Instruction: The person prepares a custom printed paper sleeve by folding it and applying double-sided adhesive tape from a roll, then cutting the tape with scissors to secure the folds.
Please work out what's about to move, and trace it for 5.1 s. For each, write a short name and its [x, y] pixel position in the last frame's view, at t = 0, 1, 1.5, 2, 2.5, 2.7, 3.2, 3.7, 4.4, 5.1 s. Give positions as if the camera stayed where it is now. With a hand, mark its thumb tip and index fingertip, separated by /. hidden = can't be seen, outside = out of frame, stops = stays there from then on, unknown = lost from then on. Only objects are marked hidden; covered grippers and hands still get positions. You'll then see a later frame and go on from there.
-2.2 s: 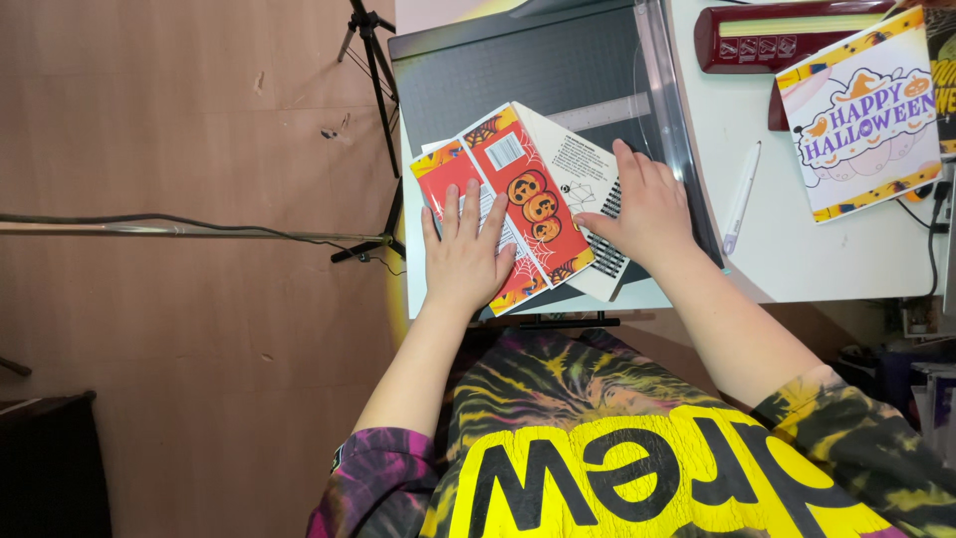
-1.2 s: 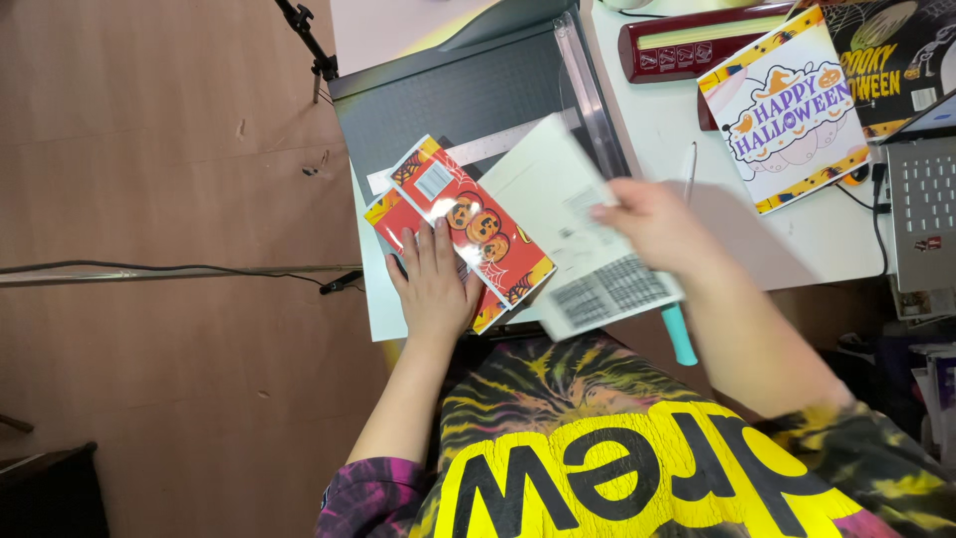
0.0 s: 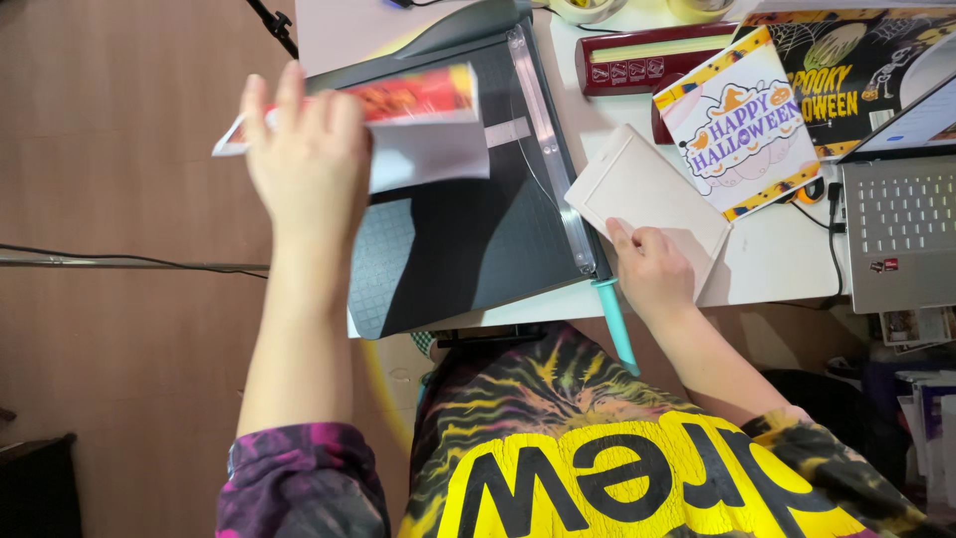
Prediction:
red Halloween printed paper sheet: [391, 131] [415, 190] [411, 186] [427, 208] [399, 215] [411, 205] [445, 216] [428, 237] stops
cream plastic scoring board: [648, 209] [677, 187] stops
left hand: [330, 117]/[350, 125] [512, 250]/[486, 227] [450, 209]/[454, 188] [435, 230]/[412, 184] [358, 219]/[320, 190] [370, 232]/[368, 206] [447, 307]/[460, 264] [429, 272]/[436, 240] [437, 266]/[422, 219] [435, 264]/[424, 218]
right hand: [629, 246]/[613, 220] [581, 214]/[587, 200] [484, 257]/[495, 219] [517, 236]/[521, 204] [456, 261]/[469, 217] [477, 220]/[471, 198] [514, 195]/[519, 170] [491, 254]/[477, 245] [490, 255]/[485, 231] [491, 244]/[486, 231]

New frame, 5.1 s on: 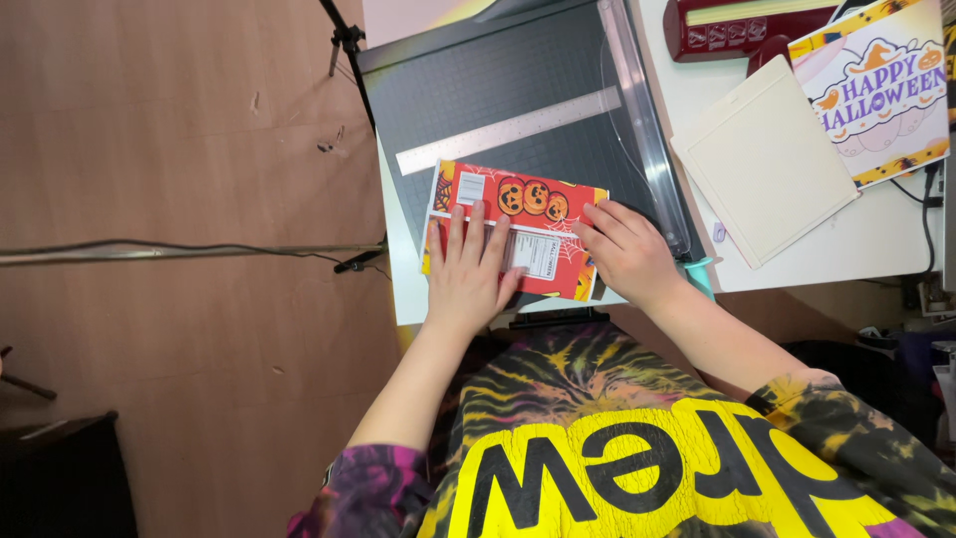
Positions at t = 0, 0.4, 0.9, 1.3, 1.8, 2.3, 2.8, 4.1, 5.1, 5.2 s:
red Halloween printed paper sheet: [515, 232] [500, 205] [482, 177] [493, 212] [503, 199] [531, 190] [530, 187] [529, 178] stops
paper cutter blade arm with teal handle: [677, 187] [677, 187] [677, 187] [677, 187] [685, 171] [834, 119] [789, 148] stops
left hand: [518, 266]/[505, 214] [440, 161]/[442, 166] [541, 276]/[541, 253] [575, 227]/[566, 172] [599, 208]/[594, 148] [629, 201]/[628, 131] [615, 147]/[621, 107] [604, 146]/[613, 113] stops
right hand: [582, 240]/[575, 224] [608, 224]/[599, 205] [556, 213]/[540, 192] [597, 215]/[626, 150] [672, 321]/[701, 249] outside/[904, 150] [669, 60]/[654, 64] [625, 77]/[627, 75] [645, 147]/[645, 135] [654, 172]/[655, 159]

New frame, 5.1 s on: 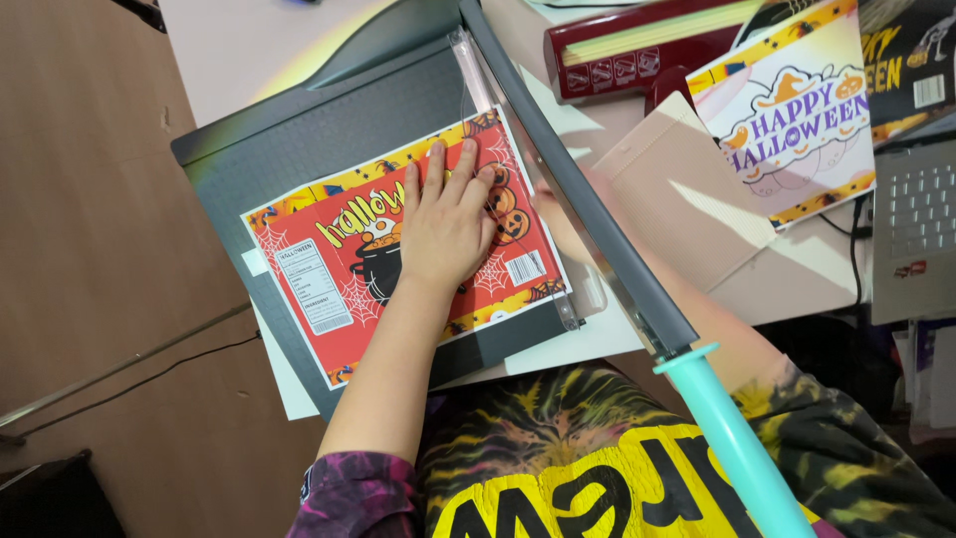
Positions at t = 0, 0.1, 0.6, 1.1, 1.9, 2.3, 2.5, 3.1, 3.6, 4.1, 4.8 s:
paper cutter blade arm with teal handle: [633, 276] [633, 276] [633, 276] [633, 276] [607, 286] [627, 279] stops
right hand: [538, 199]/[538, 185] [551, 226]/[551, 211] [583, 275]/[580, 255] [743, 334]/[698, 260] [658, 385]/[644, 338] [539, 144]/[540, 127] [502, 115]/[507, 91] [503, 103]/[502, 95] [543, 188]/[540, 164] [569, 262]/[565, 243] [751, 333]/[705, 314]

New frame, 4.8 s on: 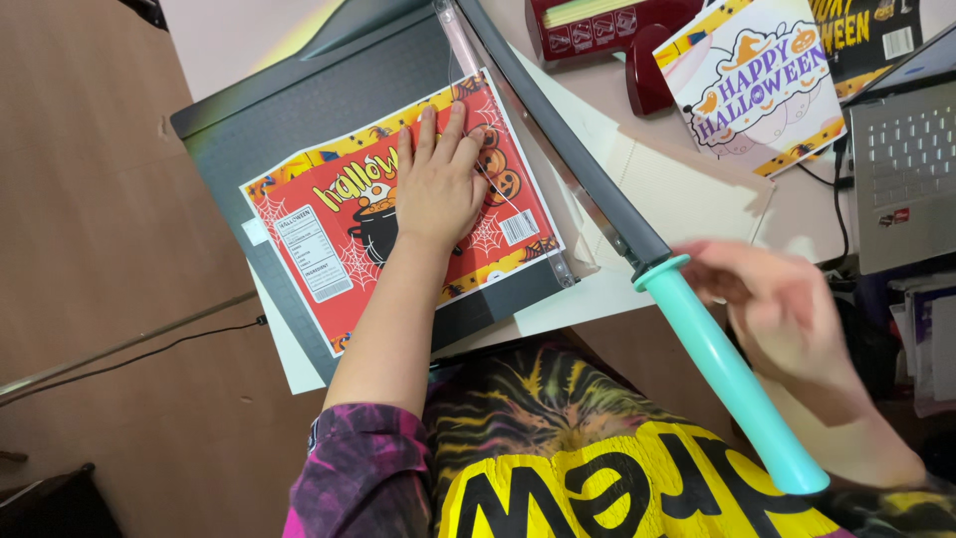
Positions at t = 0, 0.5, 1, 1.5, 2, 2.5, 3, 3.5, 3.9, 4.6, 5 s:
paper cutter blade arm with teal handle: [620, 209] [599, 205] [593, 218] [593, 222] [595, 219] [591, 218] [590, 221] [595, 219] [596, 225] [584, 229] [578, 232]
left hand: [480, 172]/[480, 132] [487, 164]/[485, 126] [501, 160]/[486, 126] [504, 166]/[486, 116] stops
right hand: [737, 253]/[693, 248] [682, 318]/[662, 265] [664, 327]/[645, 281] [662, 329]/[642, 285] [665, 327]/[644, 282] [663, 330]/[642, 285] [662, 332]/[647, 287] [672, 336]/[651, 297] [671, 339]/[649, 298] [653, 341]/[625, 309] [637, 339]/[615, 312]

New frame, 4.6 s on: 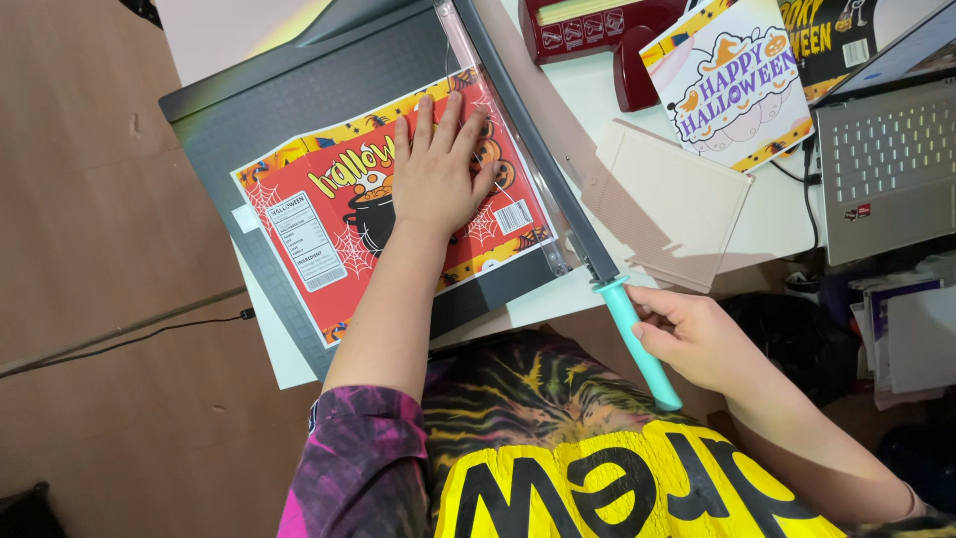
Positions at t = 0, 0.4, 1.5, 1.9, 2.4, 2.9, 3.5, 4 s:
paper cutter blade arm with teal handle: [575, 217] [568, 222] [607, 195] [607, 195] [607, 195] [607, 195] [607, 195] [601, 201]
left hand: [500, 161]/[481, 110] [498, 161]/[479, 110] [493, 161]/[476, 110] [489, 162]/[476, 111] [480, 153]/[477, 109] [477, 152]/[474, 110] [482, 155]/[474, 108] [510, 167]/[480, 109]
right hand: [640, 327]/[613, 298] [625, 327]/[603, 302] [730, 284]/[685, 271] [516, 121]/[505, 115] [496, 91]/[483, 78] [487, 88]/[474, 64] [496, 91]/[476, 68] [660, 282]/[638, 291]

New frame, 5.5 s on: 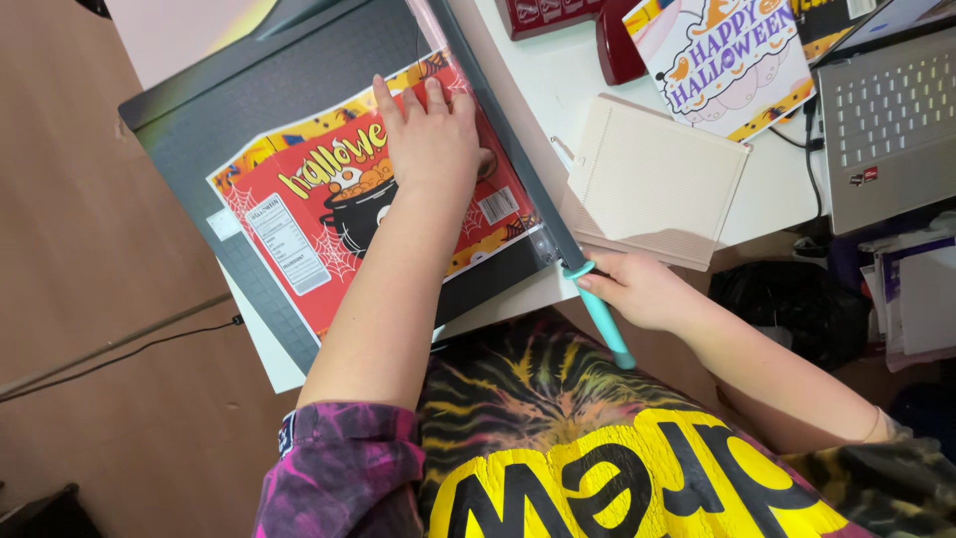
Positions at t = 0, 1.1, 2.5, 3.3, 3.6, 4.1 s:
red Halloween printed paper sheet: [381, 202] [327, 241] [360, 276] [350, 228] [368, 236] [442, 232]
paper cutter blade arm with teal handle: [539, 194] [528, 195] [472, 233] stops
left hand: [489, 149]/[457, 96] [476, 324]/[426, 243] [411, 343]/[418, 319] [342, 314]/[307, 299] [288, 332]/[229, 324] [413, 369]/[379, 318]
right hand: [583, 277]/[597, 292] [590, 308]/[592, 273] [501, 318]/[496, 288] [453, 297]/[453, 250] [463, 287]/[430, 253] [423, 314]/[402, 272]

